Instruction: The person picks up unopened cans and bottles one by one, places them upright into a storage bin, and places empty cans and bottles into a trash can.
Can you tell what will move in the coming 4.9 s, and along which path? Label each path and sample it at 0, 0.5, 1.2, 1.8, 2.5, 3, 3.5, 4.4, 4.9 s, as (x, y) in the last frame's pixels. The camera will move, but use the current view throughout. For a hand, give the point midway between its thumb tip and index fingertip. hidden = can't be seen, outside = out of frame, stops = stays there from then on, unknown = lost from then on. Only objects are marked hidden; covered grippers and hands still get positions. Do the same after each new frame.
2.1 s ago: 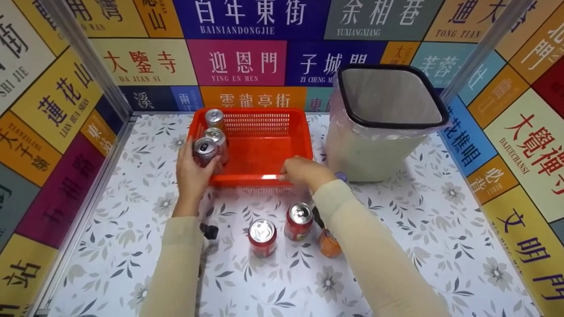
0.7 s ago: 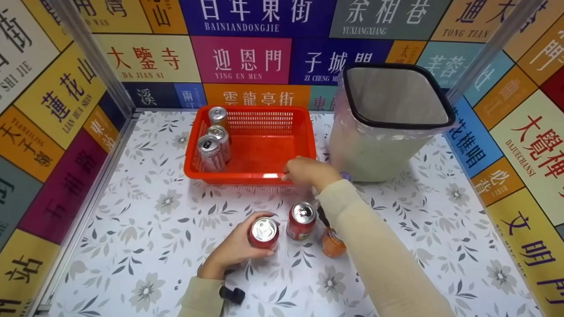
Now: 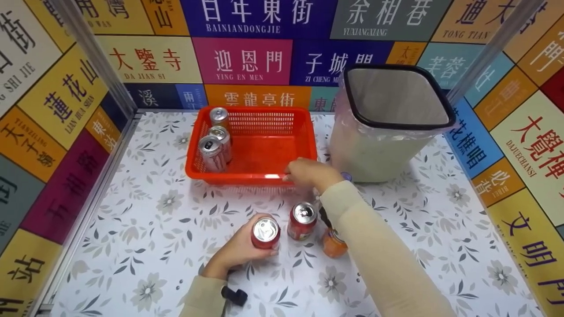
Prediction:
unopened red soda can: (265, 235) (266, 234) (262, 233) (249, 221) (241, 185) (239, 153) (243, 137) (246, 131) (248, 130)
left hand: (281, 231) (281, 231) (278, 228) (264, 211) (257, 173) (251, 138) (254, 123) (257, 119) (259, 122)

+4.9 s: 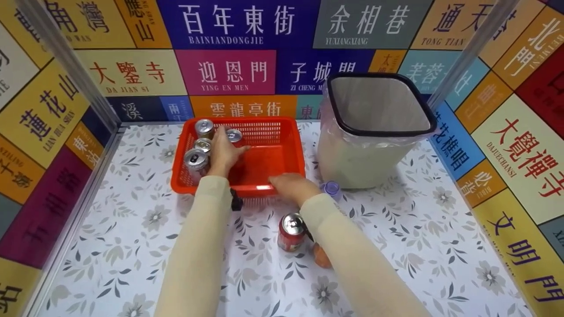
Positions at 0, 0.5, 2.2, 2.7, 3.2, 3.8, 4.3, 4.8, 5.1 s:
left hand: (245, 133) (246, 135) (237, 130) (240, 132) (246, 145) (262, 171) (254, 200) (258, 206) (258, 207)

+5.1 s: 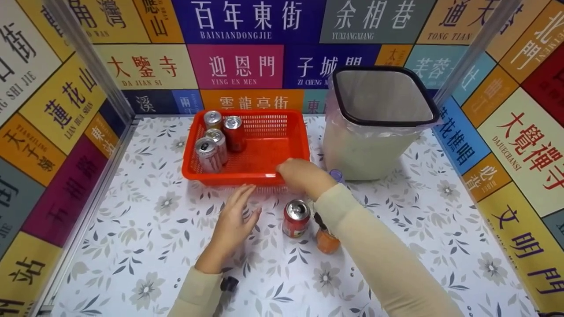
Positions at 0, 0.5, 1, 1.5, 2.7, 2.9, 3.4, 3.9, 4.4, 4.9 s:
opened red soda can: (296, 218) (296, 218) (296, 218) (296, 218) (296, 218) (295, 218) (299, 220) (297, 219) (286, 213) (282, 196)
left hand: (264, 194) (262, 195) (267, 193) (287, 206) (296, 209) (302, 207) (313, 214) (312, 214) (301, 205) (297, 187)
right hand: (290, 179) (287, 179) (315, 197) (355, 183) (402, 132) stops

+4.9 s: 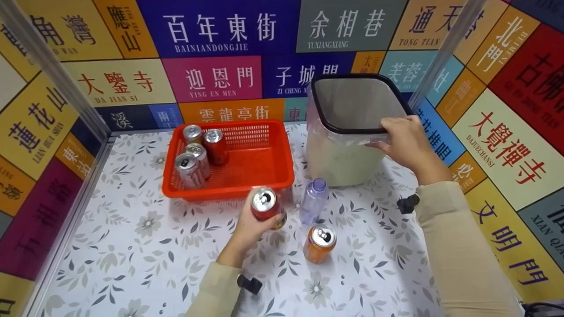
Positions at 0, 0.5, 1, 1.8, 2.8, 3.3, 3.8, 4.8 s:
opened red soda can: (267, 208) (273, 175) (293, 127) (327, 81) (349, 85) (350, 86) (352, 91) (359, 101)
left hand: (281, 198) (288, 163) (309, 117) (337, 69) (360, 74) (361, 79) (362, 83) (371, 89)

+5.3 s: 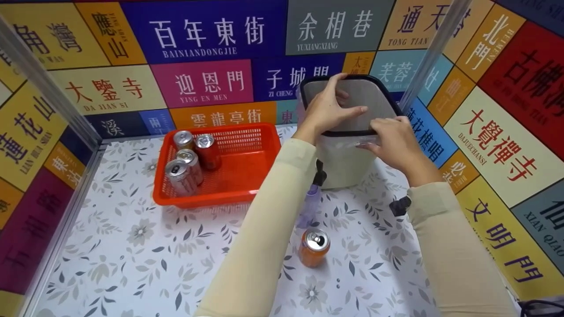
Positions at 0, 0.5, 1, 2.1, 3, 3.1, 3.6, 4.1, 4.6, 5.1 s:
left hand: (361, 88) (361, 88) (360, 87) (315, 169) (318, 238) (320, 238) (326, 236) (334, 243) (333, 246) (331, 246)

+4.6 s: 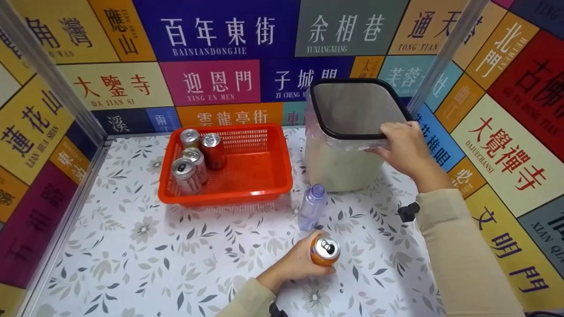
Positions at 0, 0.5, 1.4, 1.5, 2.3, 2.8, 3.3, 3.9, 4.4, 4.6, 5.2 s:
opened orange soda can: (324, 252) (321, 253) (320, 258) (318, 256) (299, 217) (304, 161) (314, 120) (327, 98) (344, 94) (348, 87) (349, 95)
left hand: (338, 250) (336, 250) (338, 257) (336, 255) (321, 214) (324, 154) (330, 109) (343, 84) (358, 81) (362, 77) (363, 87)

